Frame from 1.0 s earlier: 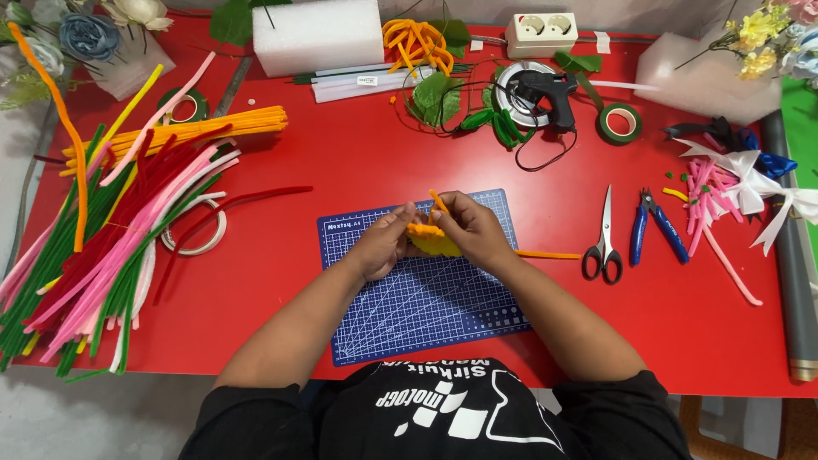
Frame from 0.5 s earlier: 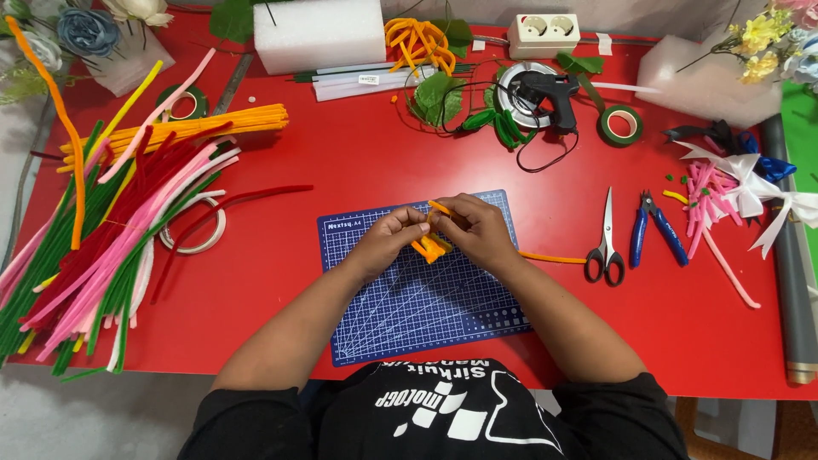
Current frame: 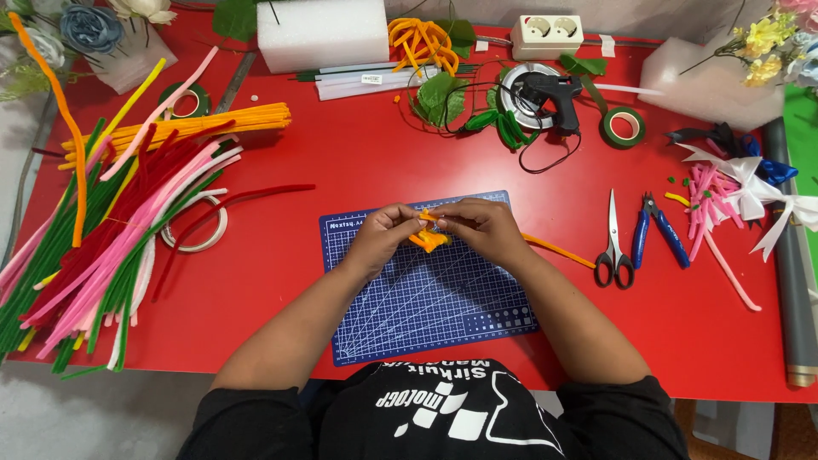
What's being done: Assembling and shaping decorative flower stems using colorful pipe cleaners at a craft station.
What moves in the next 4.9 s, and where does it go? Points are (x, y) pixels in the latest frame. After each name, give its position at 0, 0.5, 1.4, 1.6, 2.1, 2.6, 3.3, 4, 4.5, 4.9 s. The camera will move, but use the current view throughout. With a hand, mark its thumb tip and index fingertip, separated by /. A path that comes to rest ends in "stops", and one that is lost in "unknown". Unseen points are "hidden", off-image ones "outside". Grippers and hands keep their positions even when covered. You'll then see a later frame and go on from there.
orange and yellow pipe cleaner flower piece: (429, 238) (429, 246) (426, 250) stops
long orange pipe cleaner: (529, 239) (522, 233) (519, 230) (512, 213) (527, 234) (515, 221) (522, 226) (517, 215) (526, 227) (526, 240)
left hand: (423, 221)/(425, 217) (430, 232)/(432, 222) (430, 231)/(433, 229) (426, 229)/(428, 228) (433, 238)/(434, 232) (425, 233)/(427, 229) (427, 239)/(431, 226) (423, 228)/(426, 235) (429, 237)/(427, 230) (429, 238)/(426, 233)
right hand: (438, 220)/(431, 208) (437, 223)/(435, 214) (442, 224)/(431, 226) (436, 229)/(428, 228) (438, 241)/(439, 234) (432, 233)/(427, 222) (434, 227)/(434, 224) (444, 229)/(435, 236) (436, 239)/(432, 231) (436, 238)/(436, 231)

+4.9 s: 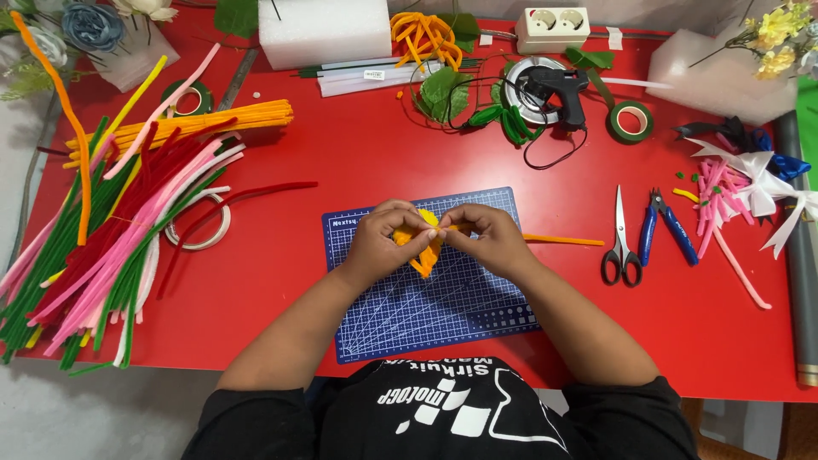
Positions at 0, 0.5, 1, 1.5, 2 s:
orange and yellow pipe cleaner flower piece: (424, 249) (417, 270) (415, 287) (429, 252) (419, 267)
long orange pipe cleaner: (529, 238) (529, 205) (534, 215) (533, 215) (541, 199)
left hand: (431, 235)/(428, 230) (425, 244)/(427, 256) (431, 264)/(432, 274) (436, 245)/(438, 240) (429, 245)/(431, 252)
right hand: (438, 236)/(438, 228) (440, 247)/(429, 247) (445, 253)/(427, 259) (445, 248)/(444, 238) (441, 240)/(438, 240)

